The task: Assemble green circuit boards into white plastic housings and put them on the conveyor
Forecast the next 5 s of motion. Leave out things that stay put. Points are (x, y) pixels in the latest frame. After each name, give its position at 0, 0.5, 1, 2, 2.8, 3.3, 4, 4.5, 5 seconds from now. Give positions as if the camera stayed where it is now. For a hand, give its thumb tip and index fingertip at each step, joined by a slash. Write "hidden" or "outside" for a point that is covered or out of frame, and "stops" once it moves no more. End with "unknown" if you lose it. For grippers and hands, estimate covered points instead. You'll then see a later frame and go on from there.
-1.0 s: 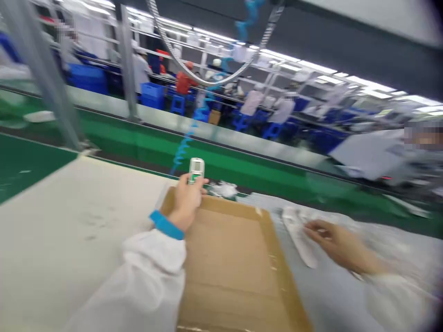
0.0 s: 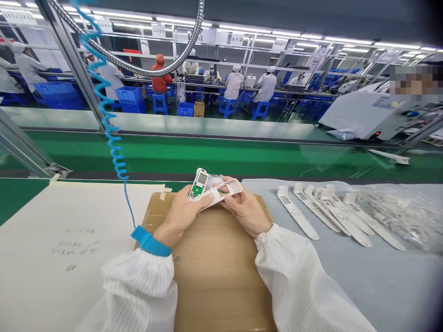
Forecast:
white housing with green circuit board: (198, 187) (270, 187) (301, 197) (209, 180) (100, 148) stops
white plastic cover with window: (221, 192) (234, 197) (252, 206) (205, 179) (100, 148) stops
left hand: (215, 192)/(209, 193) (221, 199)/(220, 187) (232, 212)/(222, 208) (191, 179)/(189, 176) (191, 178)/(190, 180) (188, 192)/(191, 190) (185, 189)/(187, 187) stops
right hand: (226, 195)/(222, 177) (229, 193)/(226, 183) (253, 176)/(242, 190) (234, 184)/(225, 184) (225, 192)/(225, 186) (222, 200)/(223, 187) stops

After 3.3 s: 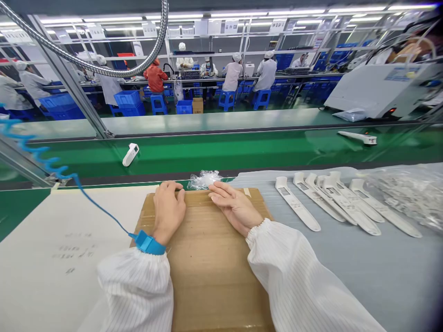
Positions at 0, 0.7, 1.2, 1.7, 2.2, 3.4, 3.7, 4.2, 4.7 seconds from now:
left hand: (182, 191)/(184, 189) (177, 189)/(180, 187) (177, 189)/(180, 187) (178, 189)/(179, 186) (178, 189)/(179, 186) (173, 191)/(180, 188) (170, 194)/(178, 186) (172, 190)/(176, 186) (173, 190)/(176, 186)

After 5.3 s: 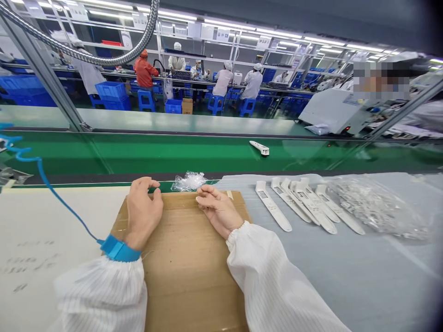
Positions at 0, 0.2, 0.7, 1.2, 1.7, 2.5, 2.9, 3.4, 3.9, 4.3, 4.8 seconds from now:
white housing with green circuit board: (260, 148) (260, 148) (260, 148) (260, 148) (260, 148) (219, 148) (211, 148) (188, 190) (167, 184) (151, 178) (155, 186)
white plastic cover with window: (273, 207) (273, 207) (273, 207) (273, 207) (273, 207) (273, 207) (273, 207) (273, 207) (273, 207) (273, 207) (260, 199)
left hand: (156, 190)/(159, 187) (156, 190)/(158, 186) (157, 188)/(157, 180) (150, 199)/(155, 179) (153, 191)/(155, 180) (152, 197)/(160, 185) (153, 198)/(160, 185) (187, 198)/(194, 193) (168, 192)/(172, 189) (162, 181)/(167, 184) (180, 186)/(175, 189)
right hand: (198, 199)/(203, 189) (199, 199)/(203, 189) (198, 200)/(202, 191) (196, 200)/(200, 191) (196, 199)/(199, 191) (221, 157)/(223, 152) (215, 151)/(215, 147) (205, 172)/(200, 170) (195, 192)/(198, 199) (217, 175)/(212, 177) (257, 174)/(259, 177)

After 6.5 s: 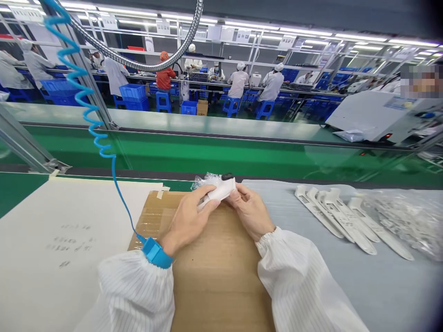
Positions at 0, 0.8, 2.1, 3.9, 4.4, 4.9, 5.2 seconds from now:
white housing with green circuit board: (217, 191) (214, 198) (166, 153) (130, 152) stops
white plastic cover with window: (221, 197) (214, 202) (166, 152) (130, 151) stops
left hand: (216, 199)/(220, 190) (228, 201)/(225, 188) (170, 155)/(166, 152) (185, 191)/(187, 187) (185, 191)/(187, 187) unknown
right hand: (232, 187)/(223, 183) (223, 193)/(219, 195) (229, 186)/(225, 185) unknown

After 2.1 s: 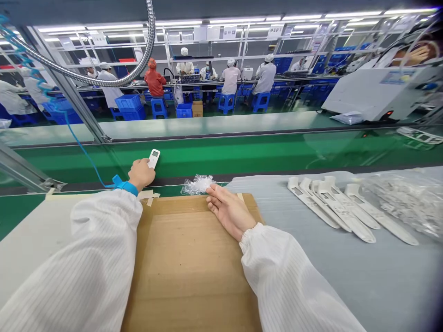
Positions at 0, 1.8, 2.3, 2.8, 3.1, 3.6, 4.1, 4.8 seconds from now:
white housing with green circuit board: (152, 161) (115, 166) stops
white plastic cover with window: (152, 160) (115, 165) stops
left hand: (158, 163)/(155, 160) (175, 197)/(176, 192) (174, 197)/(177, 192) unknown

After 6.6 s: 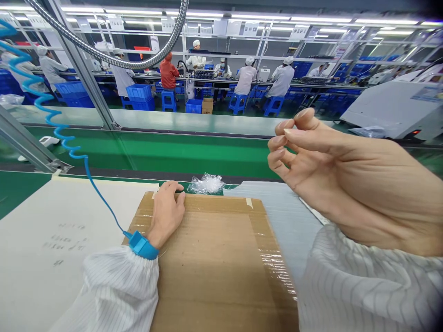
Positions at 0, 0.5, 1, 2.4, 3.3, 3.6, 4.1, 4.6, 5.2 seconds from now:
left hand: (181, 193)/(184, 190) (182, 193)/(184, 190) (183, 193)/(185, 191) (181, 190)/(184, 189) (174, 199)/(184, 187) (174, 196)/(181, 184) (174, 197)/(181, 184) (175, 196)/(182, 185) (178, 195)/(184, 186)
right hand: (286, 130)/(304, 117) (257, 142)/(275, 131) (207, 192)/(207, 181) (206, 191)/(207, 180) (206, 191)/(207, 181) (206, 190)/(207, 180) (206, 191)/(207, 180) (206, 191)/(207, 181) (211, 185)/(210, 177)

